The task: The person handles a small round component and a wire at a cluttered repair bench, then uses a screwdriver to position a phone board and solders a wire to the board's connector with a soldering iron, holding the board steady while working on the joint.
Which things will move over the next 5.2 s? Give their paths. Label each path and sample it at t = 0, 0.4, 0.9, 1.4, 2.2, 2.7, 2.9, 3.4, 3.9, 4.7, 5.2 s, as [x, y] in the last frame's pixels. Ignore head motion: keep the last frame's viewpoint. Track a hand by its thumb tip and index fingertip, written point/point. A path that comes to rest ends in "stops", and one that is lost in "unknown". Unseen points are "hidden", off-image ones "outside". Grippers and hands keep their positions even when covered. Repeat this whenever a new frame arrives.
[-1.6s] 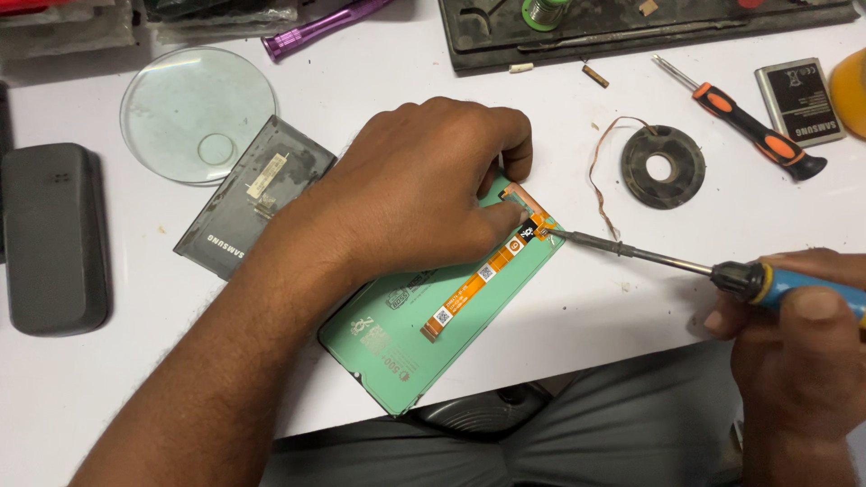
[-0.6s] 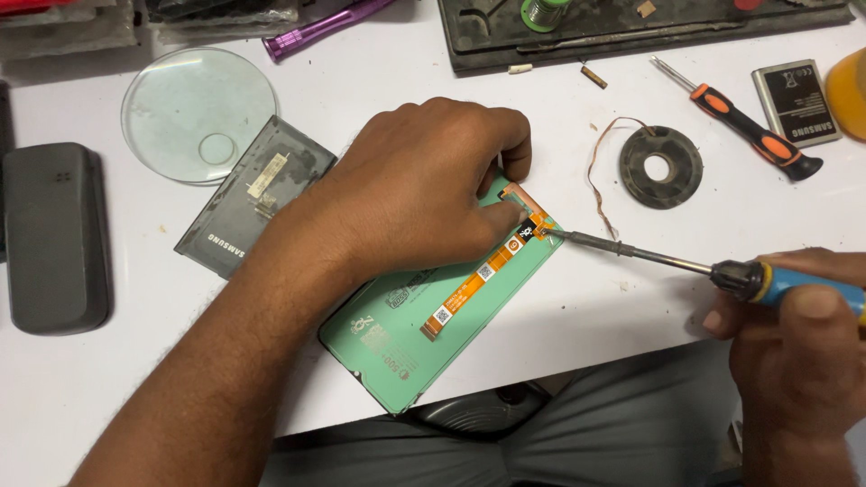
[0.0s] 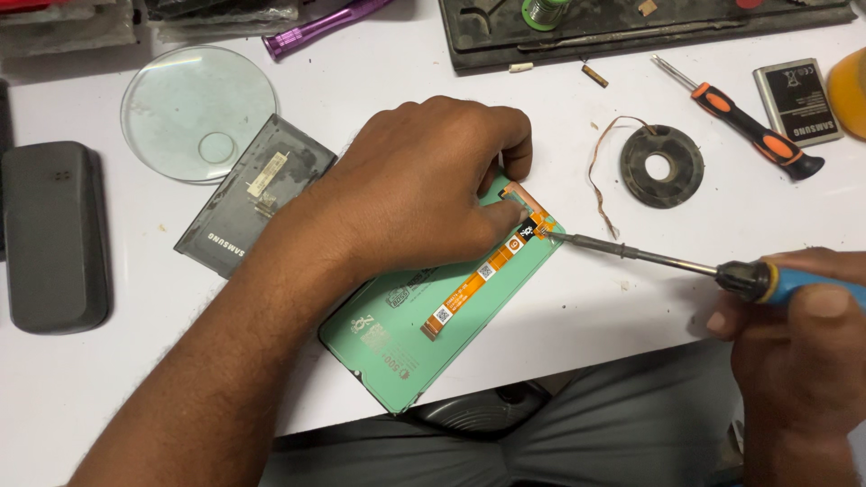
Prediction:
right hand: [822, 292]/[764, 286] [815, 289]/[755, 287] [817, 292]/[749, 287] [817, 289]/[744, 292] [823, 289]/[742, 295] [815, 285]/[740, 292] [811, 287]/[740, 291] [812, 280]/[736, 288] [815, 280]/[731, 289] [820, 289]/[751, 287] [823, 287]/[745, 294]

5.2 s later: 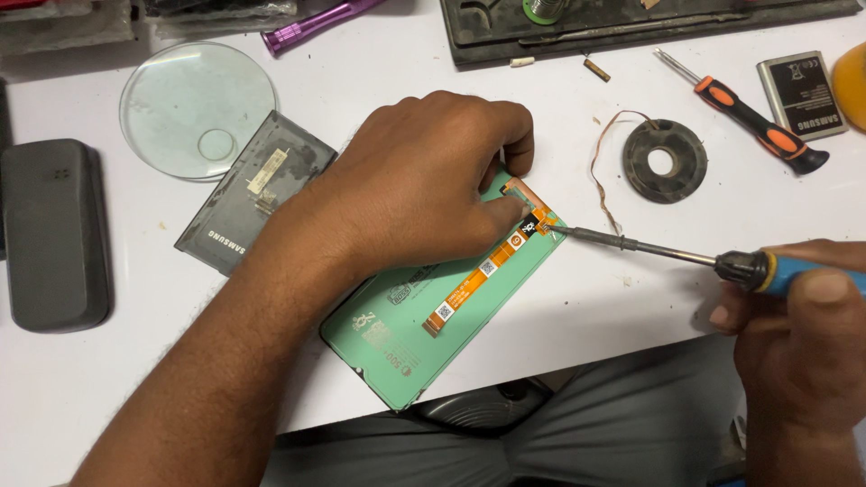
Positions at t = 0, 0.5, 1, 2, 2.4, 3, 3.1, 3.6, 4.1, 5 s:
blue-handled soldering iron: [736, 266] [734, 265] [734, 264] [736, 265] [737, 267] [758, 259] [767, 254] [782, 251] stops
green-backed phone display with orange flex cable: [440, 285] [440, 286] [439, 286] [439, 286] [439, 286] [464, 261] [472, 234] [471, 215] [456, 207] [464, 239]
gray Samsung phone panel: [256, 192] [256, 192] [256, 192] [256, 192] [256, 192] [256, 192] [256, 192] [256, 192] [229, 198] [179, 253]
left hand: [501, 215]/[502, 179] [492, 215]/[499, 179] [494, 215]/[501, 179] [499, 216]/[500, 180] [494, 214]/[501, 179] [449, 162]/[419, 136] [402, 151]/[367, 125] [479, 289]/[508, 173] [493, 252]/[472, 152] [493, 204]/[488, 198]
right hand: [822, 283]/[745, 290] [820, 276]/[740, 285] [817, 274]/[738, 281] [823, 278]/[741, 294] [821, 280]/[742, 285] [858, 285]/[775, 296] [863, 282]/[780, 299] outside/[793, 296] outside/[786, 292] outside/[793, 292]

